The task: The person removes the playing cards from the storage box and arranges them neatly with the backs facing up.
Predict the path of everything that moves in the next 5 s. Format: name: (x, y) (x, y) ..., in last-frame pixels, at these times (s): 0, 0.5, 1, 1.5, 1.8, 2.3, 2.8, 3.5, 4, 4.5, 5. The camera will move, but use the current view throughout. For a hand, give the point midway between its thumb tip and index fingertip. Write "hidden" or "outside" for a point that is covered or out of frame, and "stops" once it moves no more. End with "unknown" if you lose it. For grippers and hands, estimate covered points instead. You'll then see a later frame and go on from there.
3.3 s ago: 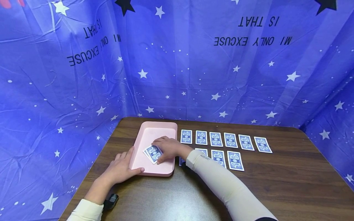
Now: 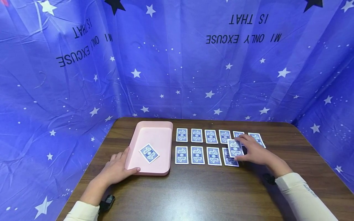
blue-backed playing card: (235, 148) (246, 155) (248, 157) stops
right hand: (235, 149) (246, 156) (247, 159) (247, 159) (247, 159) (240, 155) (222, 149) (191, 143) (172, 145) (158, 148) (151, 151)

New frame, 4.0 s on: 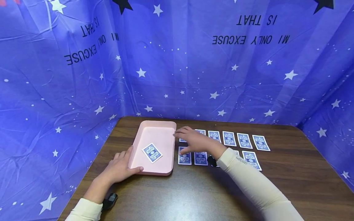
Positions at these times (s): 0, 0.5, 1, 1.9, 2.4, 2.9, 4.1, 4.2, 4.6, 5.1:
blue-backed playing card: (153, 153) (153, 153) (153, 153) (152, 153) (153, 153) (153, 153) (169, 145) (171, 146) (183, 146) (201, 145)
right hand: (176, 145) (162, 148) (154, 150) (150, 155) (151, 155) (152, 154) (168, 147) (170, 147) (182, 147) (200, 147)

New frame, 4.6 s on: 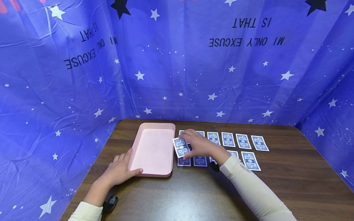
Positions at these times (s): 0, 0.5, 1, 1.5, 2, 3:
blue-backed playing card: (181, 147) (200, 146) (217, 148) (239, 152) (256, 156) hidden
right hand: (180, 148) (199, 148) (218, 150) (239, 154) (257, 159) unknown

